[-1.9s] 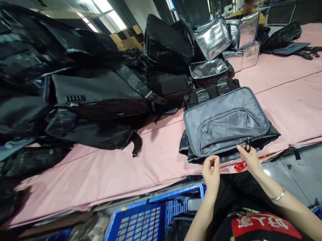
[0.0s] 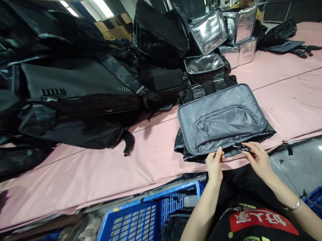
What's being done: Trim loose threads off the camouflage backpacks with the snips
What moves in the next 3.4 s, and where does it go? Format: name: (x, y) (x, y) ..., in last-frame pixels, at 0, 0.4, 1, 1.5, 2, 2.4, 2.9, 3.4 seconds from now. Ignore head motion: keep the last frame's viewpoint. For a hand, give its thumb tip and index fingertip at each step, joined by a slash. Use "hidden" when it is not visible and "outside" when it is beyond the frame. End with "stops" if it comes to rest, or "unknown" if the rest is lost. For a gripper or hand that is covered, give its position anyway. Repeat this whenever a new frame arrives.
black thread snips with red ribbon: (243, 148) (240, 143) (233, 143) (235, 145) (245, 138) (243, 139) (238, 140) (241, 142)
right hand: (245, 152)/(243, 144) (242, 144)/(240, 142) (236, 143)/(236, 141) (240, 144)/(239, 143) (247, 138)/(247, 136) (246, 139)/(245, 137) (242, 139)/(242, 138) (245, 144)/(244, 141)

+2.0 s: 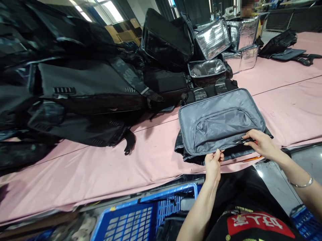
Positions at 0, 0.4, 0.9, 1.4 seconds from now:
black thread snips with red ribbon: (243, 141) (242, 142) (237, 143) (240, 145)

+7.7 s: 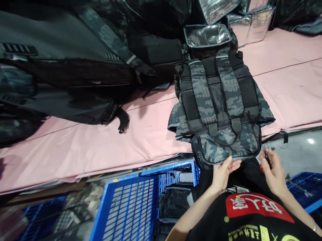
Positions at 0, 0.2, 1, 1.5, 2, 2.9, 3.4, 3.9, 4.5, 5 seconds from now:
black thread snips with red ribbon: hidden (255, 168) (251, 165) (251, 149) (254, 142) (248, 155) (249, 154) (250, 144) (248, 156) (222, 160)
left hand: (232, 158)/(233, 159) (232, 156)/(233, 158) (232, 158)/(233, 159) (240, 168)/(241, 168) (227, 148)/(229, 150) (228, 146)/(228, 150) (228, 147)/(228, 150) (197, 146)/(199, 145) (211, 157)/(207, 159) (213, 161)/(211, 158)

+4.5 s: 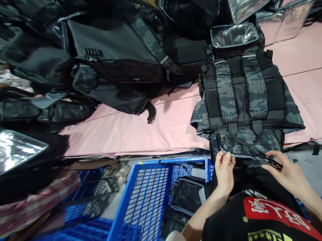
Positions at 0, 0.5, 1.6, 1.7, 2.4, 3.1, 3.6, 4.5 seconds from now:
black thread snips with red ribbon: (270, 161) (241, 159) (244, 143) (246, 142) (251, 147) (245, 149) (242, 151) (247, 159)
left hand: (230, 155)/(226, 156) (232, 158)/(229, 156) (224, 144)/(226, 139) (226, 142)/(228, 138) (231, 143)/(231, 146) (231, 144)/(231, 147) (230, 144)/(231, 147) (211, 134)/(211, 129)
right hand: (265, 166)/(267, 157) (241, 162)/(241, 157) (242, 145)/(240, 144) (241, 144)/(241, 144) (248, 150)/(247, 147) (245, 152)/(243, 147) (245, 153)/(241, 149) (243, 164)/(249, 159)

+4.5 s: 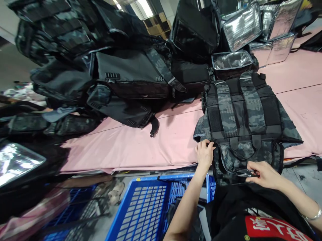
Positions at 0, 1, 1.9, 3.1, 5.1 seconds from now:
camouflage backpack with grey lining: (242, 122) (246, 123) (246, 123) (234, 126) (229, 121)
black thread snips with red ribbon: (250, 174) (244, 157) (243, 164) (279, 157) outside
left hand: (213, 148)/(214, 143) (210, 173)/(211, 176) (227, 166)/(225, 165) (241, 166)/(245, 156) (167, 122)/(167, 122)
right hand: (247, 180)/(253, 174) (243, 157)/(241, 153) (243, 166)/(243, 164) (273, 154)/(270, 158) outside/(316, 175)

